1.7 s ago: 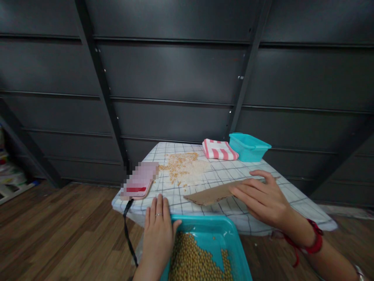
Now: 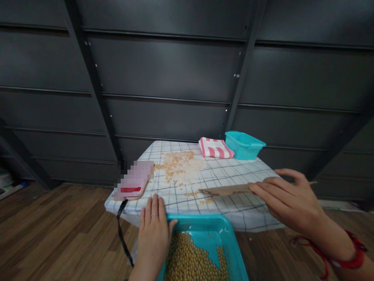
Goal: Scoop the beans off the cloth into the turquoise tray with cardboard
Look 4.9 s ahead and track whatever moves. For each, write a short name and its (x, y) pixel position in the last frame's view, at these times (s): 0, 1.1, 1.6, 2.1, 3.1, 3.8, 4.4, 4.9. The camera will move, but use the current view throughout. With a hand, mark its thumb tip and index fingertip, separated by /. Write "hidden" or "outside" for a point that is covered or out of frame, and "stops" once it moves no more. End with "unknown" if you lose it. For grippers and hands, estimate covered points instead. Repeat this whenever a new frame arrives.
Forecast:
brown cardboard piece: (238, 189) (237, 194) (237, 195) (237, 197) (233, 223) (218, 194) (215, 207) (220, 210)
right hand: (266, 189)/(248, 190) (263, 195)/(248, 195) (265, 194)/(249, 195) (267, 195)/(250, 197) (269, 228)/(246, 226) (233, 193)/(223, 192) (239, 211)/(222, 210) (248, 215)/(230, 213)

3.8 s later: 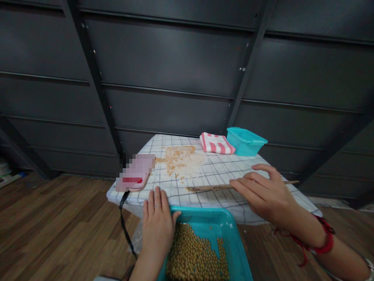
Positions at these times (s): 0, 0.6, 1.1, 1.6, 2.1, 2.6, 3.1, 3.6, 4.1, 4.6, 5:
brown cardboard piece: (227, 187) (225, 199) (230, 202) (237, 198) (239, 199) (239, 190) (237, 190) (233, 199) (236, 205) (234, 198) (232, 194)
right hand: (242, 186)/(231, 185) (250, 203)/(232, 202) (260, 207)/(241, 205) (268, 198)/(249, 199) (270, 199)/(251, 200) (269, 190)/(251, 191) (262, 193)/(247, 192) (259, 199)/(244, 199) (270, 209)/(250, 209) (261, 198)/(244, 198) (258, 194)/(243, 195)

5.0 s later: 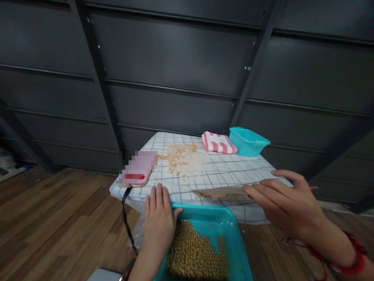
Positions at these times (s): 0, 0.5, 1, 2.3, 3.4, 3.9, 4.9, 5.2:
brown cardboard piece: (235, 192) (234, 198) (239, 202) (225, 175) (208, 169) (209, 176) (216, 188) (223, 199)
right hand: (262, 193)/(246, 193) (259, 199)/(244, 197) (272, 205)/(252, 205) (239, 175)/(231, 175) (219, 166)/(212, 165) (222, 173)/(214, 172) (236, 187)/(224, 188) (251, 201)/(235, 202)

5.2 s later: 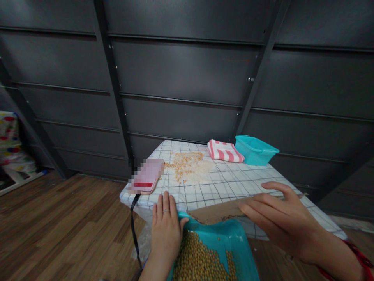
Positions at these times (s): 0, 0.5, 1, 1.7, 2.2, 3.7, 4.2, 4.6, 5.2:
brown cardboard piece: (230, 209) (237, 189) (217, 185) (221, 179) (219, 175) (210, 162) (203, 168) (210, 171) (215, 175)
left hand: (183, 214)/(172, 196) (184, 213)/(172, 196) (184, 213)/(172, 196) (183, 214)/(171, 196) (183, 214)/(172, 195) (192, 213)/(179, 196) (191, 212)/(179, 195) (190, 213)/(178, 194) (188, 214)/(176, 196)
right hand: (258, 212)/(242, 213) (263, 187)/(246, 188) (230, 188)/(222, 187) (237, 175)/(225, 176) (233, 169)/(224, 170) (222, 158)/(211, 157) (214, 163)/(207, 164) (223, 166)/(213, 167) (232, 168)/(220, 169)

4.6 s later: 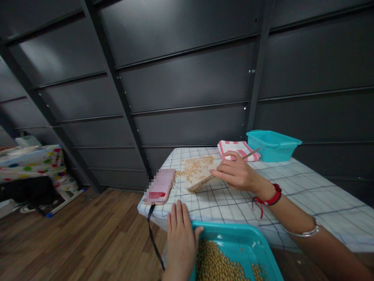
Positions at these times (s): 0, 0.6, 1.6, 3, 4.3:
brown cardboard piece: (208, 179) (214, 182) (211, 187) (222, 191) (222, 197)
right hand: (221, 173)/(211, 174) (230, 174)/(217, 176) (227, 180)/(211, 181) (237, 184)/(224, 185) (239, 189)/(225, 191)

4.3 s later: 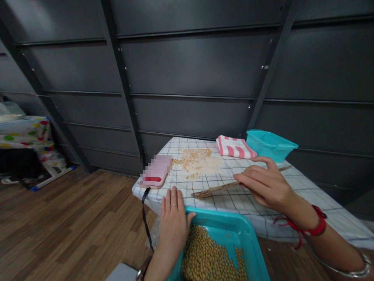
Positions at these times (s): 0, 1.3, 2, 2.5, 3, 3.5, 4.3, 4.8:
brown cardboard piece: (229, 185) (238, 213) (219, 184) (222, 192) (224, 193) (226, 189) (226, 191) (228, 175)
right hand: (246, 179)/(234, 179) (268, 209)/(251, 211) (232, 181)/(220, 180) (240, 191)/(227, 189) (243, 191)/(229, 189) (243, 187)/(230, 186) (240, 187)/(230, 186) (241, 171)/(230, 171)

